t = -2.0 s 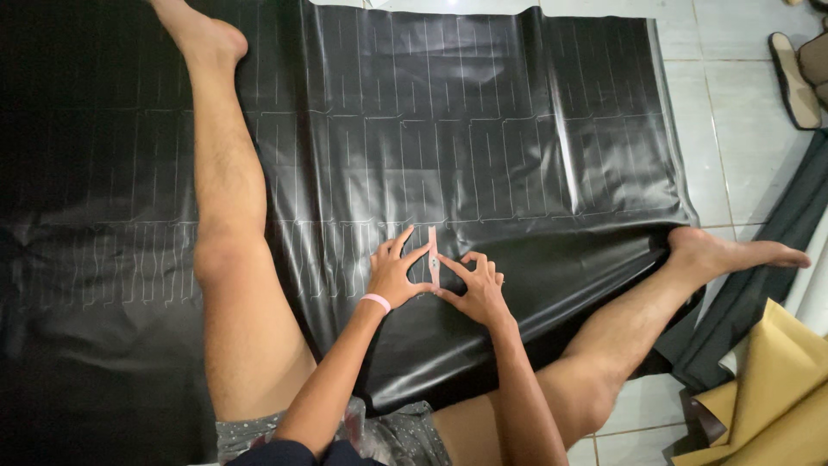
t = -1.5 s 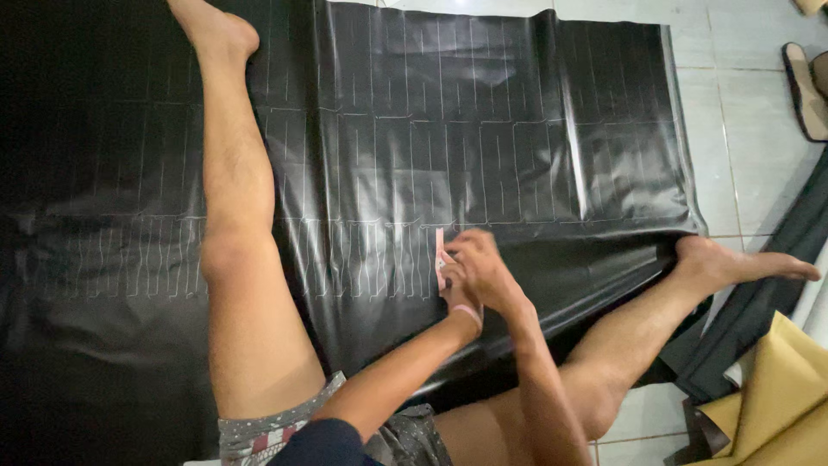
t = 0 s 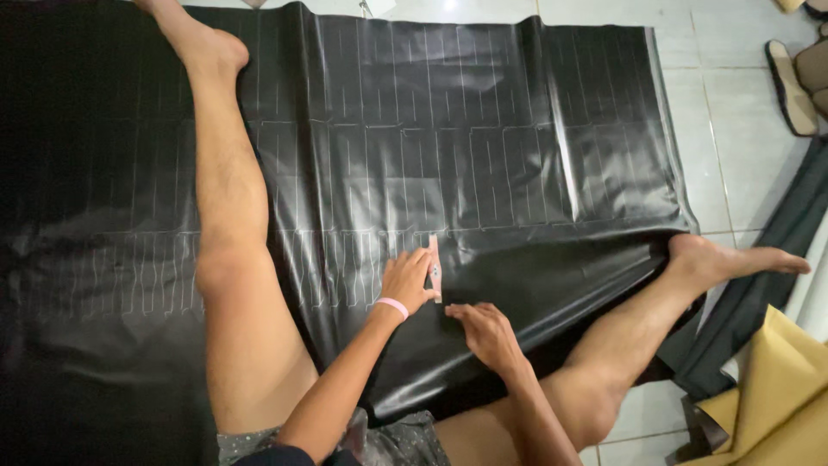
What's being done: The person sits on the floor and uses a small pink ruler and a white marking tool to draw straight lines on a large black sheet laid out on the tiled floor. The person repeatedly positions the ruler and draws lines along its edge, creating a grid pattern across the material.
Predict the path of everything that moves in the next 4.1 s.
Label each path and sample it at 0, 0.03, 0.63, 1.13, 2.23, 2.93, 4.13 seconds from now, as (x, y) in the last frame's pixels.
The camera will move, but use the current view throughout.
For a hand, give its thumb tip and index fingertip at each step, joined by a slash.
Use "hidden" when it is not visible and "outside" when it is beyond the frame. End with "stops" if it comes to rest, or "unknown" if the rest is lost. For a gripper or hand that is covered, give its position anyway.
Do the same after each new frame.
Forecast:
thin white marking pen: (445, 306) (446, 306) (445, 273) hidden hidden (440, 293) hidden
left hand: (436, 297)/(431, 268) (436, 297)/(430, 269) (435, 297)/(428, 262) (442, 302)/(440, 257) (441, 301)/(438, 256) (449, 293)/(450, 271) (450, 296)/(446, 260)
right hand: (463, 318)/(451, 311) (463, 317)/(451, 311) (462, 277)/(450, 273) (469, 272)/(471, 262) (446, 304)/(449, 267) (450, 293)/(439, 284) (472, 290)/(458, 278)

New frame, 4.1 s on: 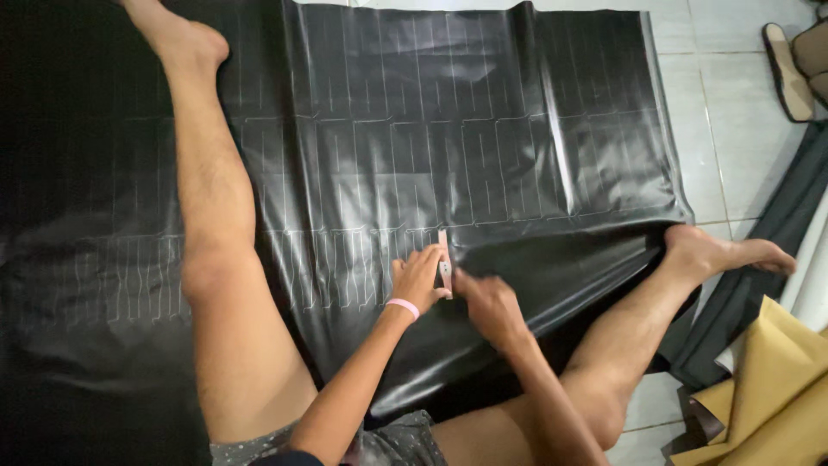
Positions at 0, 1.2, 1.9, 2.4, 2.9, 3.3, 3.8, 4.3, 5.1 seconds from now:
thin white marking pen: hidden hidden hidden hidden hidden (450, 294) (457, 228) (460, 243) (465, 269)
left hand: (449, 296)/(445, 259) (455, 297)/(448, 248) (447, 301)/(444, 250) (450, 300)/(446, 253) (452, 286)/(451, 259) (464, 293)/(468, 268) (462, 287)/(469, 262) (456, 296)/(453, 260) (454, 293)/(450, 245)
right hand: (472, 291)/(458, 278) (483, 270)/(484, 259) (460, 309)/(458, 267) (458, 311)/(458, 268) (468, 288)/(479, 253) (460, 296)/(454, 293) (466, 233)/(461, 230) (487, 254)/(472, 246) (483, 271)/(472, 267)

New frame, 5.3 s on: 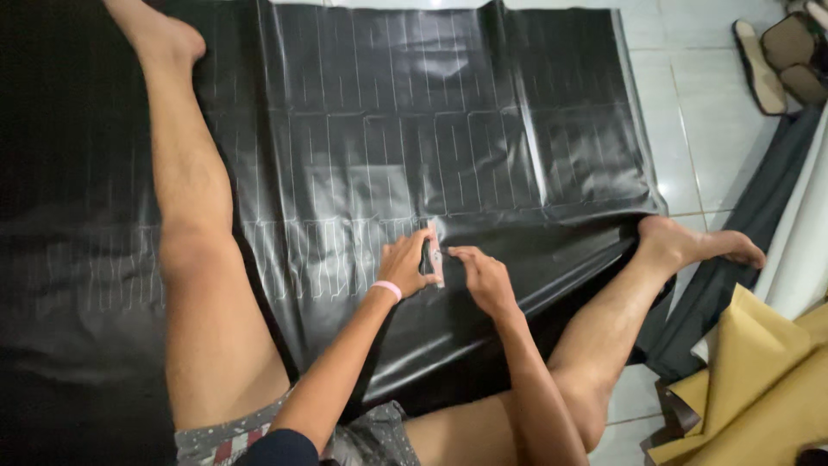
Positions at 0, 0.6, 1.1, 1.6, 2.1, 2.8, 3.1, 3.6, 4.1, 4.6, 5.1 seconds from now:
small pink ruler template: (436, 254) (450, 250) (424, 265) (393, 273) (379, 257) (368, 263) (367, 263) (368, 260) (369, 259) (388, 253) (385, 259)
thin white marking pen: (446, 251) hidden hidden hidden hidden hidden hidden hidden hidden (376, 283) (376, 216)
left hand: (439, 281)/(432, 231) (185, 269)/(172, 257) (125, 350)/(113, 354) (110, 364)/(101, 366) (102, 381)/(92, 380) (356, 290)/(350, 239) (362, 300)/(361, 246) (365, 296)/(361, 245) (365, 293)/(362, 246) (393, 293)/(399, 263) (383, 287)/(397, 259)
right hand: (470, 253)/(459, 249) (448, 279)/(458, 249) (419, 296)/(431, 270) (397, 297)/(403, 274) (377, 287)/(384, 259) (373, 299)/(377, 263) (369, 298)/(375, 263) (372, 298)/(377, 263) (373, 296)/(382, 261) (385, 283)/(374, 280) (387, 214)/(381, 214)

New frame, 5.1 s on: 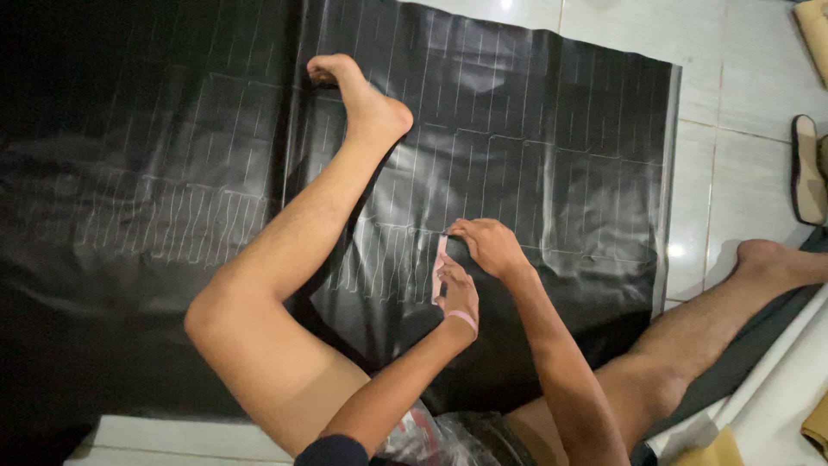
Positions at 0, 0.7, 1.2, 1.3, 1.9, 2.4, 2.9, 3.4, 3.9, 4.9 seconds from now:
thin white marking pen: (449, 232) (443, 316) (446, 268) (446, 269) hidden hidden hidden (443, 291) (463, 233) (463, 290)
left hand: (434, 297)/(450, 270) (433, 296)/(435, 260) (431, 299)/(434, 253) (429, 298)/(431, 253) (437, 301)/(444, 251) (435, 299)/(441, 256) (438, 300)/(441, 257) (456, 303)/(460, 276) (477, 279)/(465, 259) (445, 299)/(445, 264)
right hand: (461, 231)/(453, 230) (458, 317)/(447, 309) (461, 277)/(452, 272) (460, 272)/(450, 268) (446, 310)/(457, 270) (442, 308)/(451, 269) (443, 306)/(452, 269) (453, 293)/(444, 289) (475, 231)/(465, 231) (478, 300)/(469, 292)

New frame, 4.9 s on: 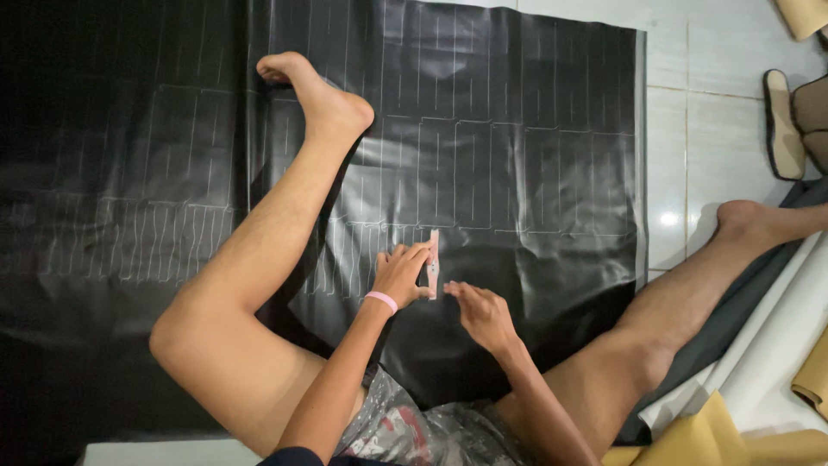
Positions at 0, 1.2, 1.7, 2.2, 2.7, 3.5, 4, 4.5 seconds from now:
thin white marking pen: (448, 286) hidden hidden (496, 235) (481, 262) (456, 307) (452, 269) hidden
left hand: (431, 296)/(429, 261) (437, 299)/(439, 252) (438, 296)/(440, 253) (463, 289)/(460, 270) (452, 288)/(457, 267) (438, 291)/(436, 265) (438, 293)/(439, 249) (448, 295)/(447, 251)
right hand: (463, 296)/(454, 288) (445, 300)/(450, 265) (447, 299)/(451, 264) (488, 245)/(487, 238) (461, 253)/(457, 247) (470, 316)/(458, 309) (465, 274)/(456, 271) (476, 277)/(479, 265)

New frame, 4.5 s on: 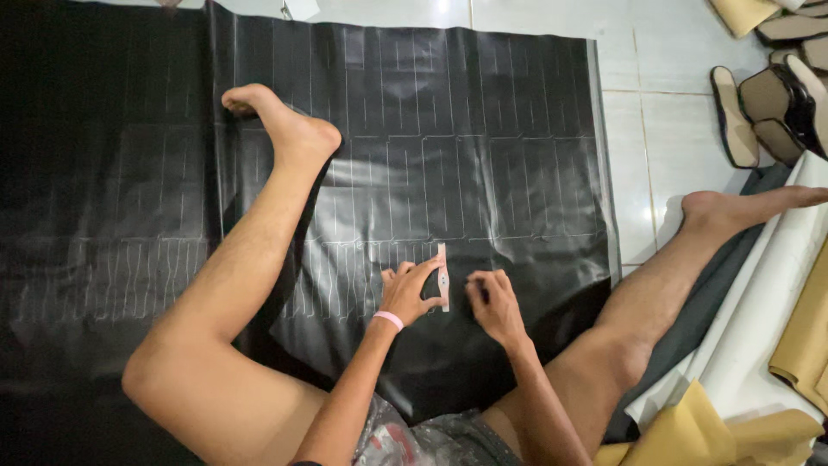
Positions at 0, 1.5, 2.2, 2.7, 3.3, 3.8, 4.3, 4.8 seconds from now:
thin white marking pen: hidden (452, 299) (458, 294) (462, 291) hidden hidden (502, 249) hidden
left hand: (444, 306)/(441, 262) (456, 300)/(462, 276) (443, 305)/(443, 272) (441, 304)/(439, 257) (450, 308)/(446, 257) (454, 306)/(450, 255) (471, 294)/(471, 282) (459, 300)/(465, 278)
right hand: (470, 286)/(472, 275) (463, 294)/(455, 294) (476, 272)/(459, 259) (478, 301)/(466, 293) (486, 268)/(484, 264) (459, 311)/(460, 271) (498, 256)/(494, 247) (475, 262)/(466, 255)

